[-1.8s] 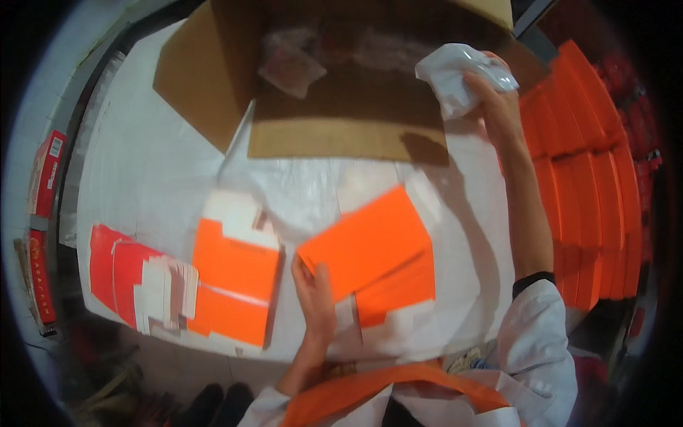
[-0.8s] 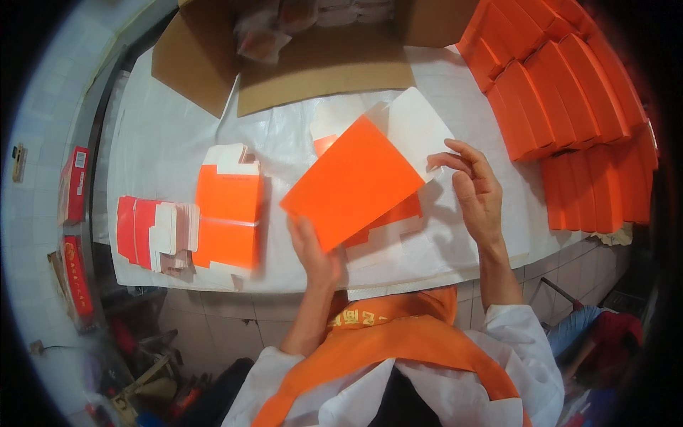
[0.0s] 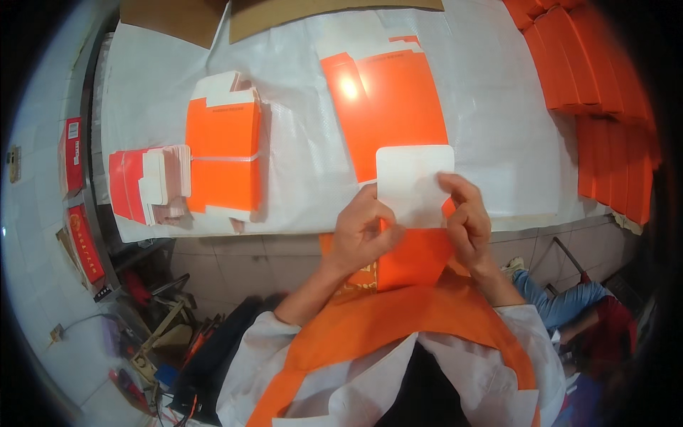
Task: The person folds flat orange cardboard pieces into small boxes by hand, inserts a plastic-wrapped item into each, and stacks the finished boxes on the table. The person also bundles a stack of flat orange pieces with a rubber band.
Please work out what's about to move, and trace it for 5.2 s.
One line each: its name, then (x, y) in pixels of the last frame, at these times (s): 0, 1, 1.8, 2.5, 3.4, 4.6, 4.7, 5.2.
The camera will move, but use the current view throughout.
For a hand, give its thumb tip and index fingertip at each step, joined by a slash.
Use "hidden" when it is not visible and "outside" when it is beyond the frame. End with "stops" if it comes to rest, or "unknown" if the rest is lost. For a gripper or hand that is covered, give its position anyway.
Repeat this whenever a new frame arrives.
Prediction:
orange cardboard box: (414, 237) (406, 241) (418, 244) (649, 206) (650, 183) stops
orange cardboard box: (391, 109) (391, 109) (391, 109) (391, 109) (383, 104) (410, 159) (412, 147) (431, 204)
left hand: (397, 229)/(394, 212) (386, 218)/(389, 203) (392, 215)/(398, 211) (388, 153)/(397, 147) (355, 126)/(331, 106) (430, 189)/(394, 146) (420, 179)/(395, 152) (425, 235)/(384, 177)
right hand: (445, 217)/(451, 219) (430, 211)/(426, 204) (441, 228)/(427, 213) (647, 261)/(646, 246) (397, 175)/(397, 141) (410, 214)/(408, 195) (407, 215)/(401, 203) (472, 201)/(487, 142)

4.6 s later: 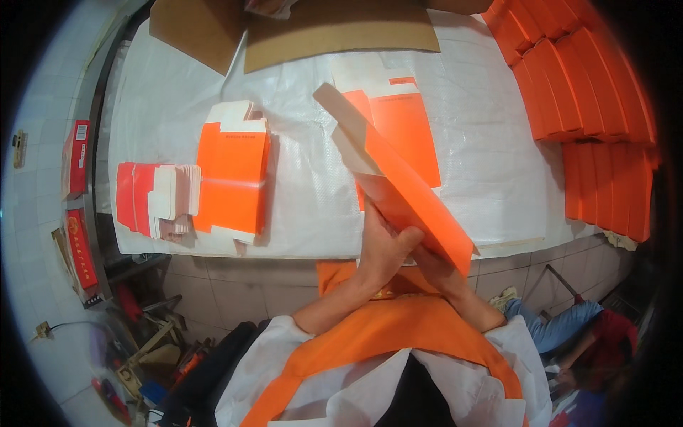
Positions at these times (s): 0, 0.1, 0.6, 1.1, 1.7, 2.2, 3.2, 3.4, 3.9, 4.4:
orange cardboard box: (403, 190) (405, 180) (423, 231) (410, 262) (411, 261) (407, 261) (383, 142) (377, 148) (355, 132) (366, 148)
plastic-wrapped pastry packet: (270, 6) (270, 6) (270, 6) (270, 6) (270, 6) (270, 6) (270, 6) (265, 3) outside (450, 97)
left hand: (421, 216)/(390, 179) (412, 207)/(390, 184) (416, 259)/(379, 207) (389, 237)/(382, 221) (396, 230)/(389, 214) (384, 231)/(386, 222) (330, 149)/(312, 140) (336, 157)/(313, 145) (303, 146)/(297, 138) (309, 172)/(305, 158)
right hand: (403, 241)/(402, 223) (401, 241)/(395, 230) (459, 224)/(471, 172) (437, 229)/(431, 215) (436, 226)/(436, 211) (440, 222)/(427, 217) (292, 17)/outside (268, 15)/outside outside (471, 102)/(466, 87)

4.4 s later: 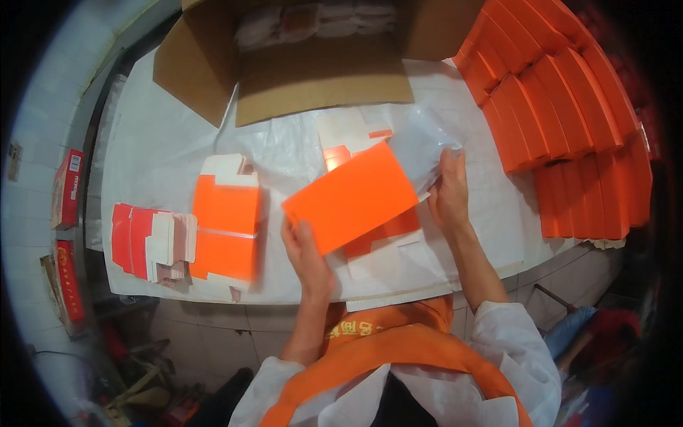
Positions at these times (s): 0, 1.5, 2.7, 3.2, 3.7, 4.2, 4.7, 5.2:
orange cardboard box: (351, 199) (385, 293) (383, 296) (384, 299) (380, 298) (385, 303) (405, 302) (611, 221)
left hand: (300, 222)/(295, 209) (371, 289)/(362, 284) (380, 295)/(374, 276) (387, 301)/(381, 275) (375, 286)/(378, 272) (377, 304)/(382, 288) (381, 290)/(394, 280) (373, 236)/(385, 231)
right hand: (443, 150)/(439, 135) (405, 279)/(414, 261) (403, 292)/(399, 270) (402, 293)/(399, 269) (402, 277)/(395, 268) (408, 292)/(396, 285) (424, 297)/(408, 274) (618, 276)/(616, 256)

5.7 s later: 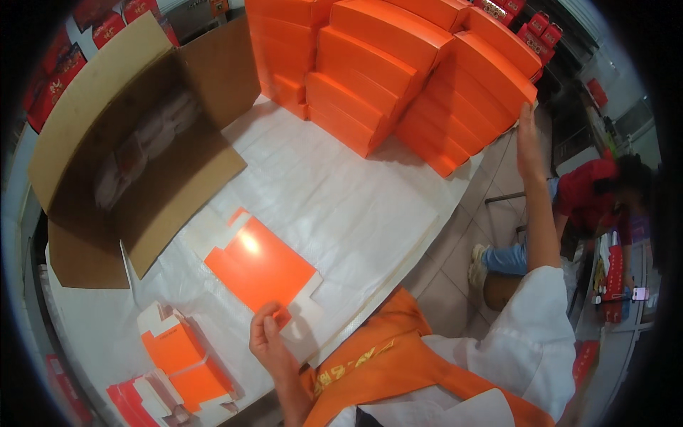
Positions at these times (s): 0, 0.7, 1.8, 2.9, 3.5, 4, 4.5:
orange cardboard box: (495, 70) (464, 107) stops
orange cardboard box: (261, 267) (261, 268) (294, 266) (327, 346) (319, 351) (321, 351) (323, 345)
left hand: (266, 317)/(271, 306) (251, 297)/(227, 293) (270, 309)/(271, 296) (316, 348)/(280, 327) (305, 348)/(280, 349) (288, 342)/(283, 333) (304, 342)/(288, 336)
right hand: (541, 112)/(538, 106) (302, 303)/(279, 280) (331, 287)/(312, 280) (329, 321)/(316, 312) (323, 331)/(307, 318) (312, 313)/(301, 316) (320, 312)/(313, 316)

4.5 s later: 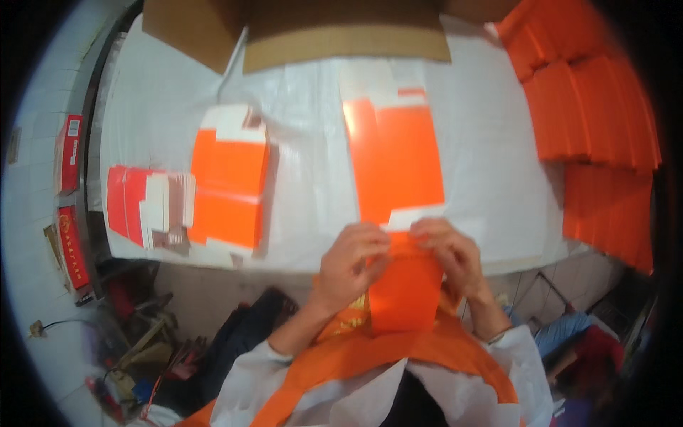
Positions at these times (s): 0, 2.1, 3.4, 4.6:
orange cardboard box: (406, 280) (381, 167) (400, 286) (397, 290)
left hand: (388, 261)/(384, 246) (322, 199)/(312, 177) (386, 270)/(379, 258) (379, 264)/(387, 252)
right hand: (431, 248)/(422, 247) (464, 183)/(461, 158) (421, 268)/(426, 251) (423, 256)/(415, 251)

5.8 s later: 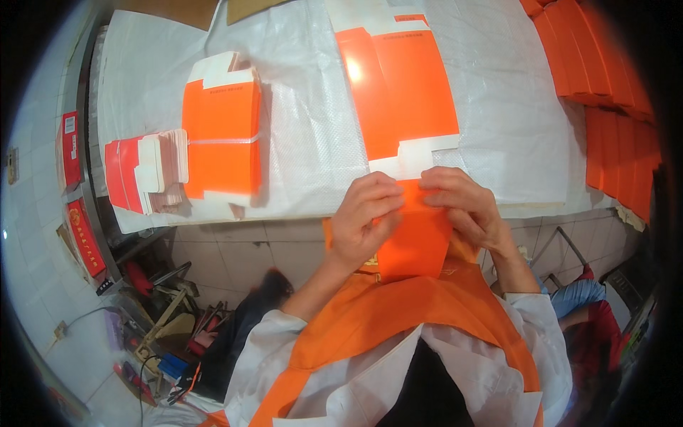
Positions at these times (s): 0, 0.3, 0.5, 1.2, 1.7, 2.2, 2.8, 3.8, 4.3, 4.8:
orange cardboard box: (414, 230) (431, 230) (483, 207) hidden hidden hidden hidden hidden hidden hidden
orange cardboard box: (398, 92) (398, 92) (398, 92) (398, 92) (398, 92) (398, 92) (383, 78) (481, 164) (484, 169) (444, 229)
left hand: (395, 207)/(399, 199) (423, 190)/(427, 181) (428, 145)/(442, 139) (375, 131)/(388, 128) (363, 131)/(373, 126) (361, 113)/(330, 88) (350, 81)/(358, 81) (501, 163)/(497, 157) (489, 175)/(486, 168) (473, 177)/(472, 170)
right hand: (446, 212)/(430, 197) (464, 213)/(446, 182) (541, 207)/(537, 162) unknown

